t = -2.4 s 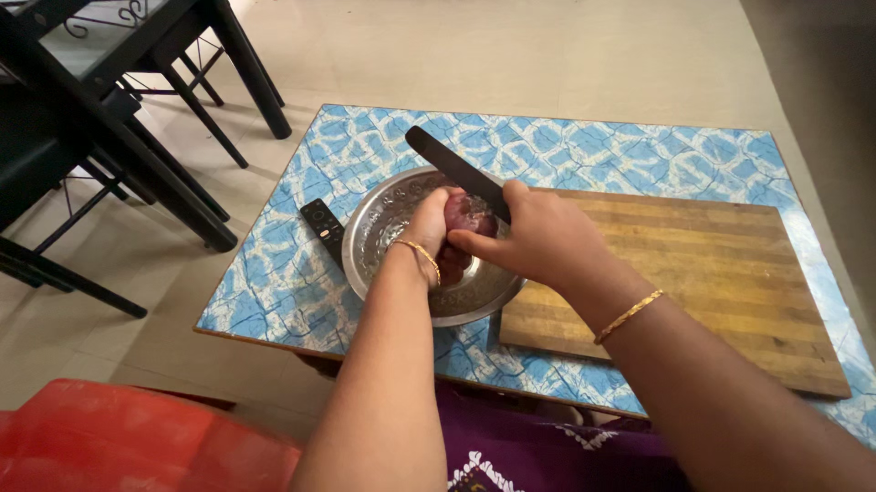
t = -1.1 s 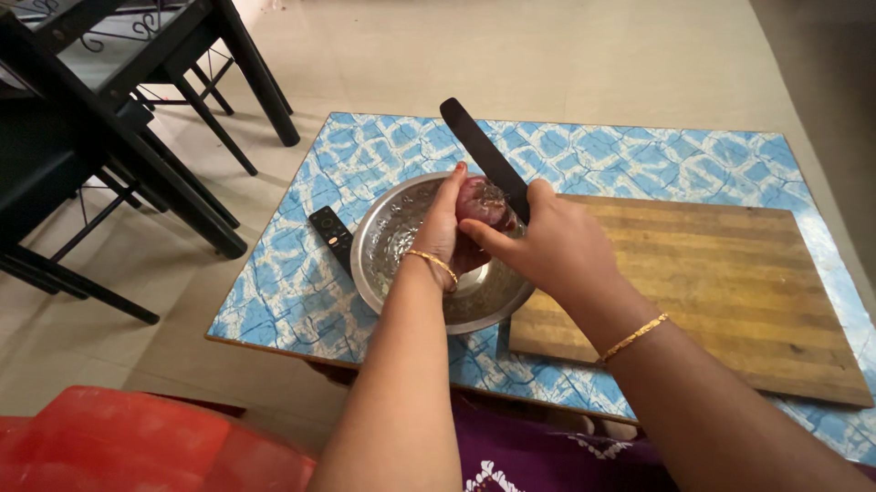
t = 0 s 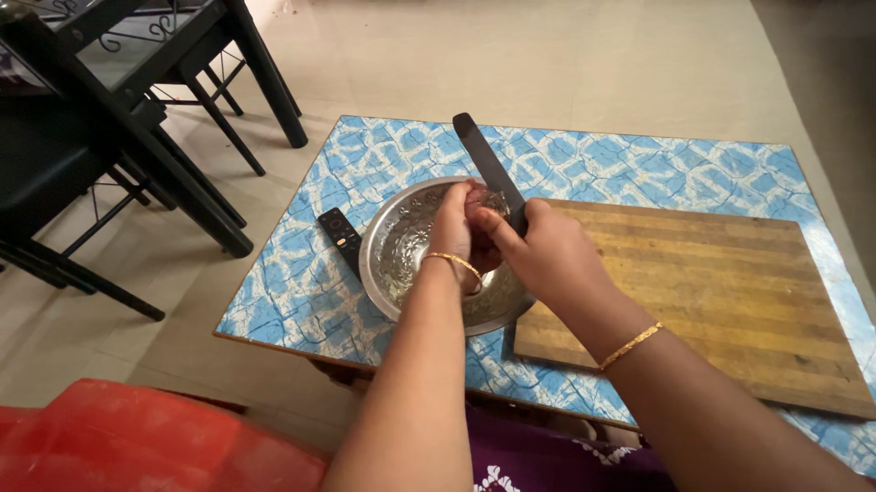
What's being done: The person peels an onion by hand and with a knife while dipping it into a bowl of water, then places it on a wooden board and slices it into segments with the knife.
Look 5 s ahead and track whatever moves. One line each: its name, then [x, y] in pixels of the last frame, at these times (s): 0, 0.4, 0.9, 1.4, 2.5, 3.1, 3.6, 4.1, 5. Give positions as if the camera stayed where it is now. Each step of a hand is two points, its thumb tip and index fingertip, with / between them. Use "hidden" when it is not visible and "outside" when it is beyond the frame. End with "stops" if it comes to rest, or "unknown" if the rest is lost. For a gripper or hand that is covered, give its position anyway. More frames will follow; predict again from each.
red onion: [480, 204] [483, 197] [488, 205] [461, 207] [479, 210] [476, 221] [480, 207] [468, 206] [437, 189]
long dark-bladed knife: [494, 174] [497, 181] [495, 170] [483, 190] [496, 185] [484, 188] [492, 178] [481, 190] [525, 197]
left hand: [467, 177]/[487, 201] [460, 171]/[482, 176] [479, 180]/[501, 201] [430, 175]/[468, 193] [462, 174]/[492, 212] [472, 186]/[487, 223] [464, 172]/[496, 202] [440, 166]/[474, 194] [397, 171]/[435, 173]
right hand: [479, 215]/[523, 237] [491, 211]/[504, 246] [494, 213]/[522, 233] [486, 235]/[510, 245] [482, 236]/[531, 236] [490, 222]/[516, 238] [497, 210]/[532, 239] [488, 223]/[516, 234] [528, 261]/[552, 231]

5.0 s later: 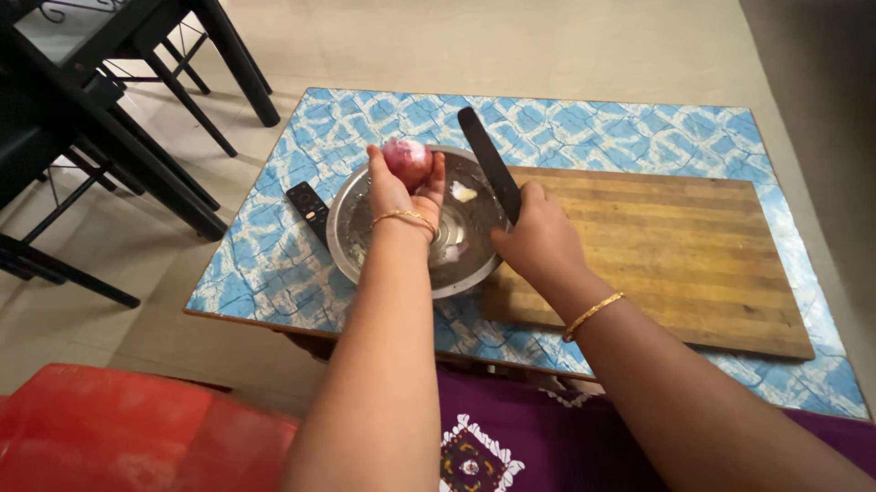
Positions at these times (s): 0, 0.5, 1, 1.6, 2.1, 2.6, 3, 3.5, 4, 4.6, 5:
red onion: [407, 161] [415, 155] [423, 167] [443, 186] [449, 200] [454, 197] [444, 200] [443, 184] [442, 182] [450, 191] [450, 197]
long dark-bladed knife: [493, 167] [490, 195] [499, 194] [467, 159] [458, 160] [457, 156] [444, 174] [468, 168] [462, 160] stops
left hand: [364, 143]/[405, 145] [371, 136]/[415, 145] [386, 141]/[429, 159] [430, 147]/[456, 186] [447, 162]/[467, 200] [450, 160]/[464, 197] [433, 155]/[459, 180] [417, 149]/[459, 182] [421, 140]/[454, 177] [435, 150]/[455, 200] [447, 158]/[467, 202]
right hand: [496, 230]/[519, 200] [502, 253]/[525, 222] [501, 246]/[536, 208] [453, 206]/[499, 206] [458, 192]/[497, 210] [466, 182]/[473, 201] [455, 202]/[479, 216] [474, 215]/[505, 215] [492, 181]/[504, 204] [456, 195]/[490, 212] [461, 198]/[480, 212]

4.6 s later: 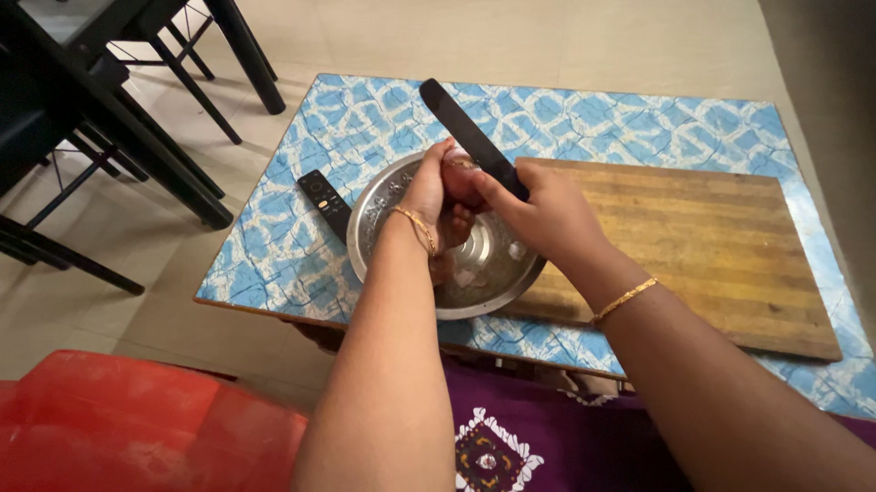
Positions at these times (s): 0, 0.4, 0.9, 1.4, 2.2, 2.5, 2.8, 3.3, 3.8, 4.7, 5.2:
long dark-bladed knife: [476, 144] [472, 142] [482, 136] [474, 154] [474, 150] [473, 152] [477, 151] [487, 148] [490, 152] [450, 205] [497, 150]
left hand: [448, 134]/[468, 185] [460, 142]/[481, 188] [461, 141]/[483, 181] [435, 132]/[464, 164] [458, 140]/[482, 184] [462, 138]/[472, 182] [455, 146]/[482, 173] [437, 135]/[468, 164] [444, 145]/[474, 175] [434, 134]/[474, 172] [422, 134]/[471, 167]
right hand: [471, 179]/[504, 199] [476, 183]/[494, 198] [483, 169]/[494, 189] [493, 193]/[513, 203] [479, 190]/[508, 205] [484, 188]/[504, 195] [489, 187]/[519, 204] [496, 185]/[528, 204] [514, 203]/[529, 186] [473, 234]/[488, 233] [501, 200]/[538, 195]

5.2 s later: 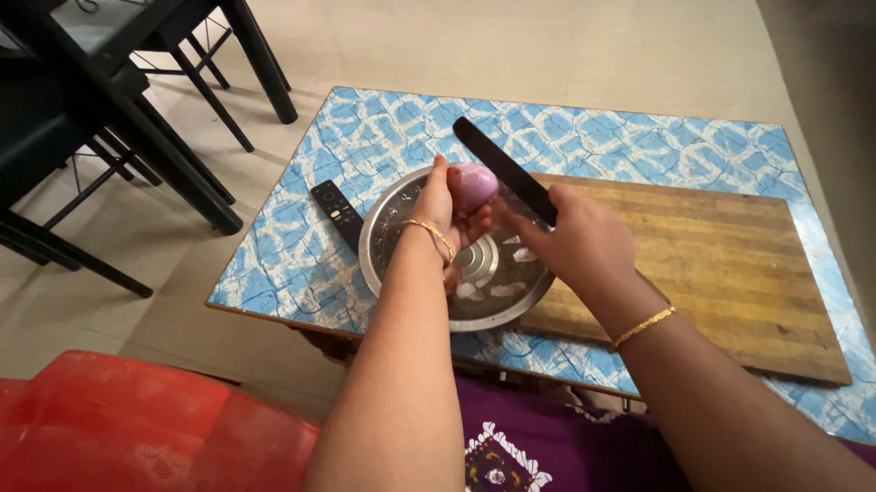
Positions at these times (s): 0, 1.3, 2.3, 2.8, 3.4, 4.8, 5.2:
red onion: [472, 187] [483, 208] [474, 198] [484, 200] [486, 225] [482, 202] [486, 204]
long dark-bladed knife: [509, 172] [486, 171] [529, 166] [512, 172] [486, 192] [523, 182] [510, 172]
left hand: [435, 154]/[482, 187] [491, 174]/[483, 202] [450, 166]/[484, 189] [458, 154]/[497, 196] [487, 176]/[496, 207] [464, 166]/[498, 195] [480, 163]/[501, 202]
right hand: [512, 221]/[548, 217] [500, 209]/[505, 221] [535, 196]/[561, 221] [505, 217]/[549, 224] [500, 221]/[517, 231] [531, 220]/[559, 225] [508, 215]/[547, 229]

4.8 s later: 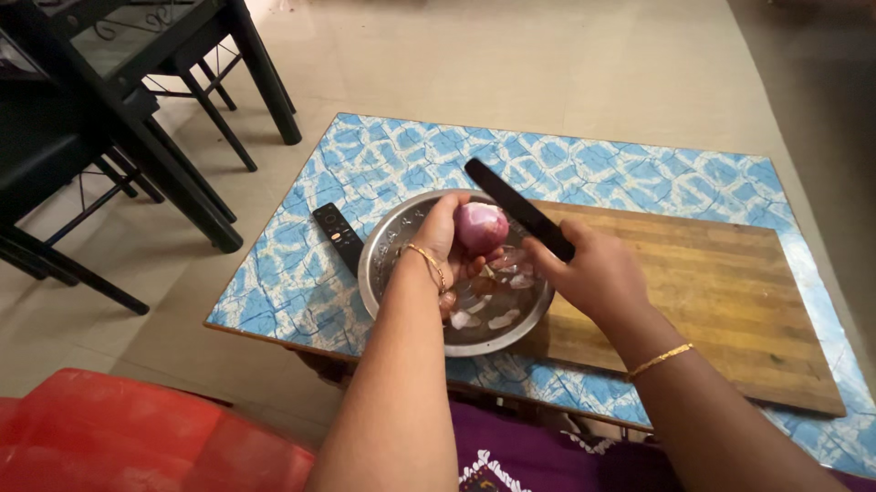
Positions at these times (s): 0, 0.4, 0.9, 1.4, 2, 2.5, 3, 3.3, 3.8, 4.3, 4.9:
long dark-bladed knife: [521, 209] [509, 200] [496, 205] [473, 223] [505, 207] [505, 195] [499, 198] [491, 203] [494, 205] [506, 202] [506, 198]
left hand: [465, 192]/[497, 221] [480, 190]/[501, 228] [477, 200]/[499, 238] [469, 188]/[499, 221] [455, 181]/[491, 208] [485, 190]/[505, 228] [486, 180]/[505, 231] [480, 183]/[502, 225] [459, 174]/[493, 221] [455, 177]/[494, 214] [475, 182]/[491, 229]
right hand: [529, 247]/[556, 251] [507, 242]/[545, 255] [499, 245]/[528, 250] [496, 256]/[509, 254] [522, 230]/[547, 244] [496, 238]/[547, 244] [503, 235]/[526, 257] [500, 240]/[534, 249] [501, 246]/[510, 259] [523, 228]/[546, 245] [496, 245]/[537, 246]

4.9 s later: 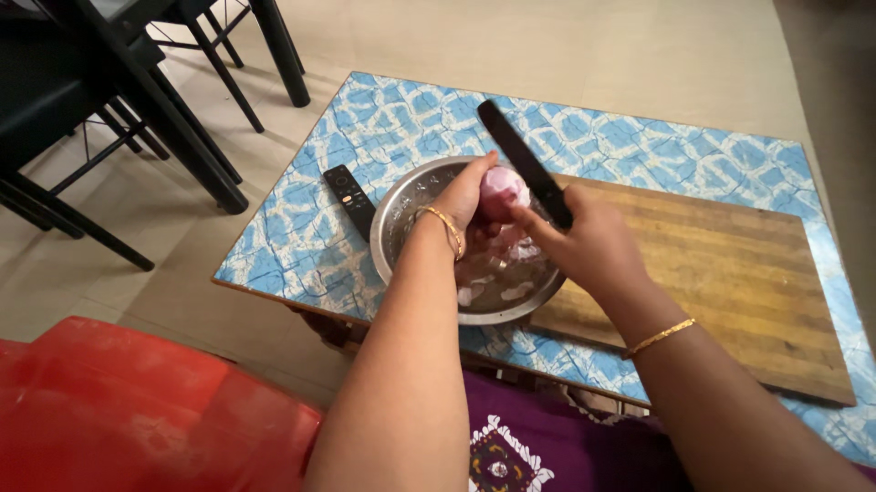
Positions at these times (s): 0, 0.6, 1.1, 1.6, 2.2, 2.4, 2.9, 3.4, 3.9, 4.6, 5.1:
red onion: [502, 194] [513, 210] [513, 200] [492, 182] [494, 181] [498, 183] [508, 185] [489, 181] [486, 181] [489, 187] [500, 200]
long dark-bladed knife: [528, 165] [511, 167] [485, 227] [520, 169] [524, 170] [530, 166] [488, 208] [522, 174] [525, 168] [536, 148] [515, 172]
left hand: [495, 147]/[508, 198] [516, 179]/[524, 205] [500, 159]/[529, 187] [463, 145]/[504, 179] [472, 135]/[498, 181] [473, 136]/[509, 182] [486, 138]/[521, 190] [458, 140]/[500, 177] [452, 148]/[497, 180] [459, 145]/[506, 180] [501, 162]/[521, 191]
right hand: [515, 214]/[555, 218] [525, 208]/[536, 227] [511, 259]/[528, 254] [540, 199]/[559, 222] [539, 197]/[562, 222] [523, 215]/[566, 222] [511, 240]/[545, 244] [528, 217]/[562, 227] [536, 231]/[559, 220] [545, 191]/[553, 205] [513, 218]/[546, 226]

